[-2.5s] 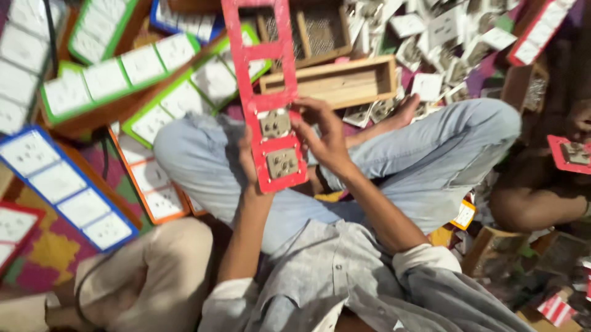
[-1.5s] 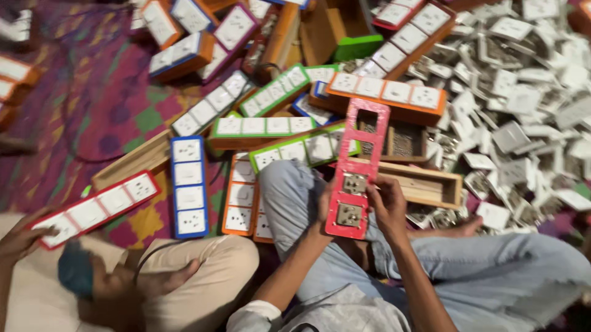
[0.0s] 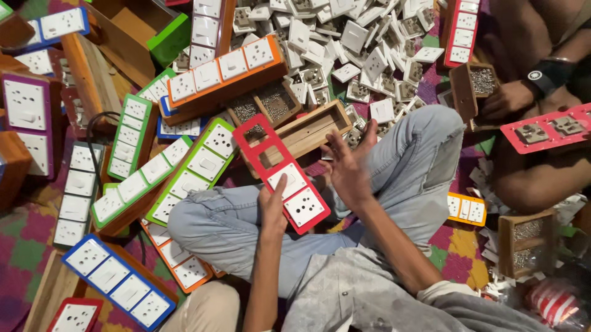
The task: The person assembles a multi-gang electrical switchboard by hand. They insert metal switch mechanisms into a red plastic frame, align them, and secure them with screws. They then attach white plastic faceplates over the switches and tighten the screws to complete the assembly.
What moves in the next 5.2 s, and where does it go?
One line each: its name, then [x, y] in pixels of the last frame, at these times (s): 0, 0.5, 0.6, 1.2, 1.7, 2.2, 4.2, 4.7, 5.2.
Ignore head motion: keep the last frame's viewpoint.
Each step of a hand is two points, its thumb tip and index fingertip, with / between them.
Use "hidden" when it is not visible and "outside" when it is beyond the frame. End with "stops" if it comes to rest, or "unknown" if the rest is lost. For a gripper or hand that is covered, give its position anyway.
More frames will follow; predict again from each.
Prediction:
red plastic switchboard frame: [280, 172] [290, 174] [289, 169] [267, 167] [311, 184] [315, 182] stops
left hand: [284, 177]/[285, 171] [302, 184]/[292, 173] [306, 185]/[294, 173] [258, 169]/[247, 163] [308, 171]/[298, 167] [323, 190]/[306, 166] [263, 158]/[263, 158] stops
right hand: [354, 156]/[331, 134] [343, 181]/[334, 150] [322, 204]/[324, 172] [283, 245]/[264, 205] [302, 245]/[289, 216] [313, 212]/[304, 201] unknown

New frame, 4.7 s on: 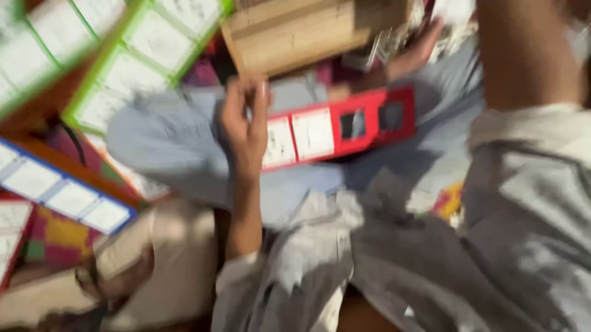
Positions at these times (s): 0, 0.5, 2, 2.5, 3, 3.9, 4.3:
red plastic switchboard frame: [333, 128] [333, 128] [333, 128] [333, 128] [326, 139] [332, 129] [315, 120]
white square switch module: hidden [374, 100] [331, 133] [331, 133] [338, 134] [352, 117] [337, 110]
left hand: [262, 87]/[262, 88] [267, 91]/[264, 89] [278, 112]/[271, 103] [277, 110]/[268, 102] [323, 168]/[310, 107] [338, 154]/[325, 102] [327, 138]/[314, 96]

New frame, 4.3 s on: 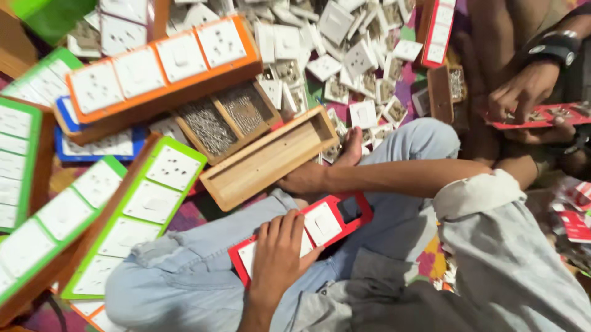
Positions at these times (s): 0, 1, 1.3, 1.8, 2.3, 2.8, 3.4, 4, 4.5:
red plastic switchboard frame: [305, 233] [328, 250] [332, 241] [332, 244] [332, 245] [332, 245] [330, 246] [346, 227] [227, 220]
white square switch module: [322, 224] [345, 246] [347, 228] [344, 234] [345, 235] [345, 239] [345, 238] [357, 226] [222, 217]
left hand: [320, 248]/[300, 217] [339, 270]/[320, 236] [344, 254]/[325, 220] [341, 258]/[325, 225] [345, 261]/[327, 226] [344, 262]/[327, 228] [343, 270]/[328, 230] [352, 264]/[324, 224] [226, 259]/[247, 213]
right hand: [293, 187]/[280, 173] [376, 205]/[370, 205] [359, 219]/[358, 213] [351, 230]/[351, 225] [346, 233]/[349, 224] [337, 235]/[341, 226] [349, 241]/[355, 215] [422, 191]/[434, 180] [268, 125]/[266, 121]

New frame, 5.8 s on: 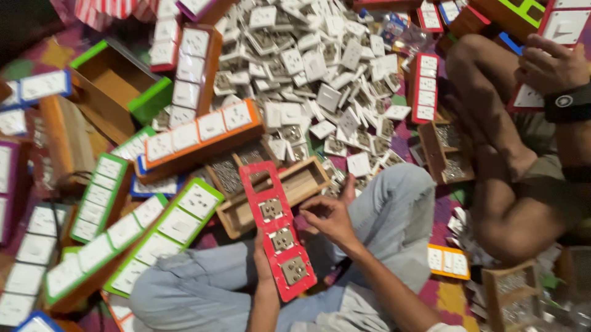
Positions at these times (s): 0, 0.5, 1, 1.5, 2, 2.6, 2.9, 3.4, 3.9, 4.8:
red plastic switchboard frame: [277, 227] [281, 234] [277, 237] [277, 238] [280, 237] [280, 229] [277, 234] [277, 237] [265, 238] [268, 237]
white square switch module: [271, 209] [275, 215] [272, 218] [271, 220] [275, 220] [279, 218] [273, 219] [270, 219] [257, 220] [260, 219]
left hand: [257, 229]/[283, 221] [264, 237]/[284, 228] [259, 238]/[278, 228] [260, 240]/[279, 230] [263, 245]/[286, 233] [266, 245]/[291, 236] [264, 244]/[284, 234] [258, 242]/[278, 230] [248, 241]/[267, 225] [249, 241]/[268, 229]
right hand: [303, 214]/[303, 208] [297, 230]/[296, 222] [291, 236]/[289, 231] [293, 240]/[291, 234] [305, 234]/[304, 226] [297, 226]/[296, 218] [290, 228]/[288, 220] [288, 229]/[285, 222] [281, 238]/[279, 229] [284, 237]/[281, 222]

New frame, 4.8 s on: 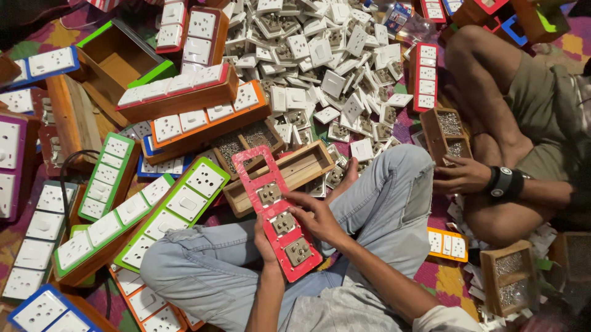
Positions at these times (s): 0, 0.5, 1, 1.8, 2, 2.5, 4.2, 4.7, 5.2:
white square switch module: [269, 195] [269, 195] [269, 193] [273, 202] [272, 203] [268, 213] stops
left hand: [258, 216]/[276, 205] [257, 214]/[276, 202] [259, 215]/[274, 201] [275, 211]/[269, 200] [267, 208]/[269, 201] [266, 215]/[274, 213] [266, 217]/[268, 215] stops
right hand: [292, 211]/[289, 197] [290, 208]/[289, 197] [291, 209]/[292, 198] [297, 243]/[293, 208] [296, 244]/[291, 208] [293, 251]/[288, 213] unknown

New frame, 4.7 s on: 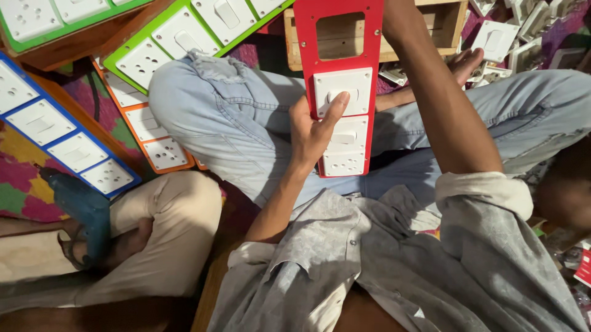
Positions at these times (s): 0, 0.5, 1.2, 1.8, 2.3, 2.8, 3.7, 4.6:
red plastic switchboard frame: [343, 97] [341, 99] [351, 108] [351, 110] [350, 110] [343, 104] [347, 109] [342, 102]
white square switch module: [343, 92] [339, 93] [351, 102] [351, 104] [351, 104] [342, 100] [349, 95] [343, 82]
left hand: [344, 97]/[343, 91] [343, 98]/[341, 91] [355, 107]/[351, 98] [354, 108]/[348, 98] [353, 108]/[349, 98] [347, 105]/[340, 95] [352, 100]/[346, 89] [345, 84]/[343, 75]

